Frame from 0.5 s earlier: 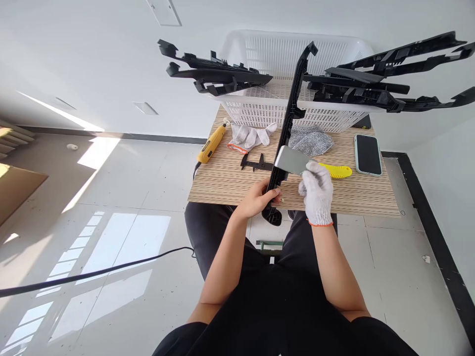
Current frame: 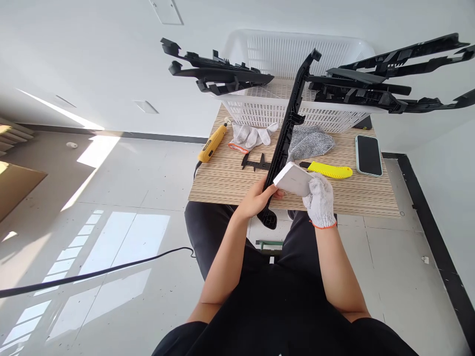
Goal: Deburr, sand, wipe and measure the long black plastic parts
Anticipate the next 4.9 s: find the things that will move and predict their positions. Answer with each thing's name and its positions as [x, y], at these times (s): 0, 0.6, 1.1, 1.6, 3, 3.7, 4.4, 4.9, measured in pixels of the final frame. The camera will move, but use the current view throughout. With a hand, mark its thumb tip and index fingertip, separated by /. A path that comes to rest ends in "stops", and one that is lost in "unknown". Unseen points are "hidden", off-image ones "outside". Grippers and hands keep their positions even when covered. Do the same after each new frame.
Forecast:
long black plastic part: [286, 136] [283, 150] [282, 150] [281, 150] [278, 148] [281, 143] [286, 146] [284, 151]
white and grey sanding block: [294, 180] [289, 173] [299, 162] [302, 159] [310, 155] [290, 154] [297, 152] [312, 158]
right hand: [310, 176]/[307, 181] [299, 173]/[302, 170] [302, 169]/[304, 170] [302, 168]/[304, 169] [308, 166]/[310, 164] [300, 151]/[300, 153] [304, 153]/[306, 155] [321, 156]/[315, 167]

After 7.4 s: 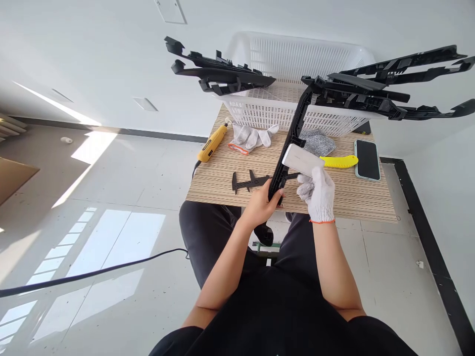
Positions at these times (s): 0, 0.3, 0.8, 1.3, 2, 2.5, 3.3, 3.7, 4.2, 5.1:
white and grey sanding block: [303, 161] [302, 162] [294, 167] [295, 166] [292, 174] [290, 171] [300, 179] [291, 181] [296, 176] [288, 176]
left hand: [285, 189]/[281, 192] [284, 189]/[281, 192] [284, 190]/[282, 193] [284, 190]/[280, 179] [283, 189]/[279, 179] [283, 190]/[279, 180] [283, 191]/[280, 182] stops
right hand: [310, 166]/[303, 171] [313, 165]/[306, 170] [311, 165]/[305, 172] [312, 165]/[306, 171] [308, 169]/[305, 177] [305, 171]/[302, 176] [313, 178]/[309, 176] [302, 179]/[306, 174] [304, 177]/[306, 173] [297, 179]/[299, 170]

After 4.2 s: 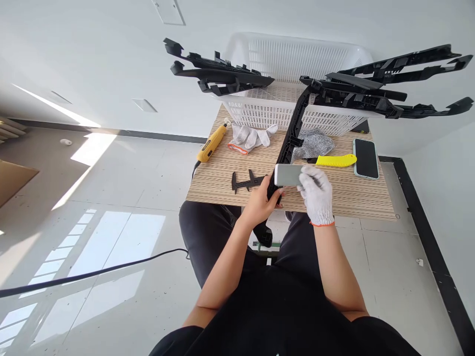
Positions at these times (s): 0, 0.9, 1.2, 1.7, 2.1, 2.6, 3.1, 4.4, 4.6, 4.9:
white and grey sanding block: [295, 175] [287, 175] [289, 172] [293, 166] [285, 175] [286, 175] [284, 175] [301, 167] [295, 173] [307, 165]

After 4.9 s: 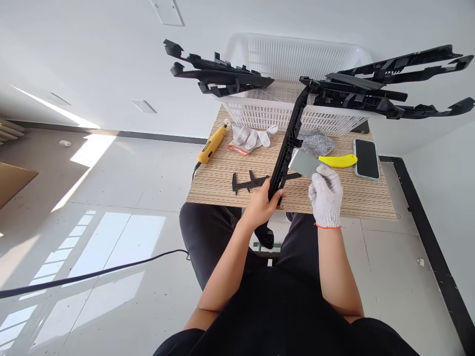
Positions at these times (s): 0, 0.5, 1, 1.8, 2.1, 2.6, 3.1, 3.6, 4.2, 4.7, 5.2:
long black plastic part: [285, 152] [286, 153] [285, 153] [286, 152] [286, 152] [286, 152] [286, 151] [279, 152] [287, 161] [275, 173] [271, 181]
white and grey sanding block: [308, 165] [307, 166] [310, 165] [300, 164] [299, 163] [297, 163] [291, 165] [299, 163] [298, 166] [291, 175] [298, 186]
right hand: [306, 178]/[309, 174] [306, 178]/[309, 174] [313, 176]/[314, 171] [306, 178]/[308, 170] [301, 180]/[303, 171] [305, 177]/[304, 168] [305, 177]/[302, 166] [309, 176]/[305, 168] [311, 177]/[306, 171] [304, 182]/[301, 174] [308, 185]/[310, 175]

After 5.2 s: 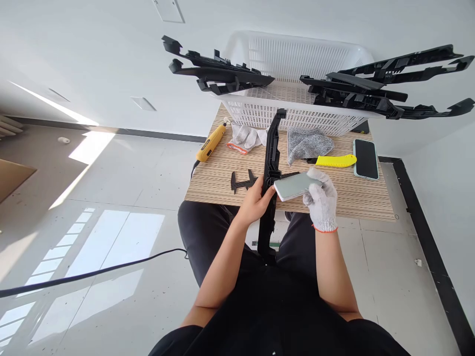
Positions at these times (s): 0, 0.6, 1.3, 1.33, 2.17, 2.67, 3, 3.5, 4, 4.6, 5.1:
white and grey sanding block: [296, 186] [309, 169] [306, 168] [308, 168] [303, 165] [297, 166] [300, 169] [290, 168] [300, 170] [304, 170] [293, 171]
right hand: [306, 185]/[308, 175] [318, 177]/[318, 175] [315, 175]/[327, 158] [317, 175]/[328, 158] [306, 175]/[310, 165] [303, 177]/[303, 173] [305, 178]/[305, 177] [301, 182]/[301, 181] [306, 184]/[307, 184] [309, 184]/[309, 184] [305, 182]/[304, 181]

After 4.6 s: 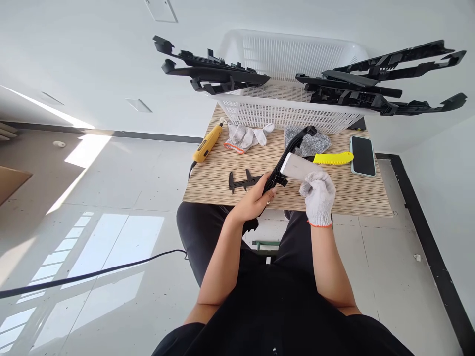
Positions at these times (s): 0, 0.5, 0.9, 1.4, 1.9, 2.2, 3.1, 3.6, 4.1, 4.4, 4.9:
white and grey sanding block: [301, 168] [290, 169] [302, 166] [297, 166] [312, 166] [309, 160] [305, 162] [297, 169] [291, 167] [310, 165] [291, 173]
right hand: [306, 182]/[307, 182] [302, 180]/[301, 179] [310, 178]/[310, 178] [306, 178]/[306, 175] [317, 178]/[318, 174] [315, 176]/[317, 170] [310, 179]/[308, 175] [305, 184]/[302, 182] [300, 183]/[301, 170] [310, 176]/[311, 177] [298, 176]/[296, 176]

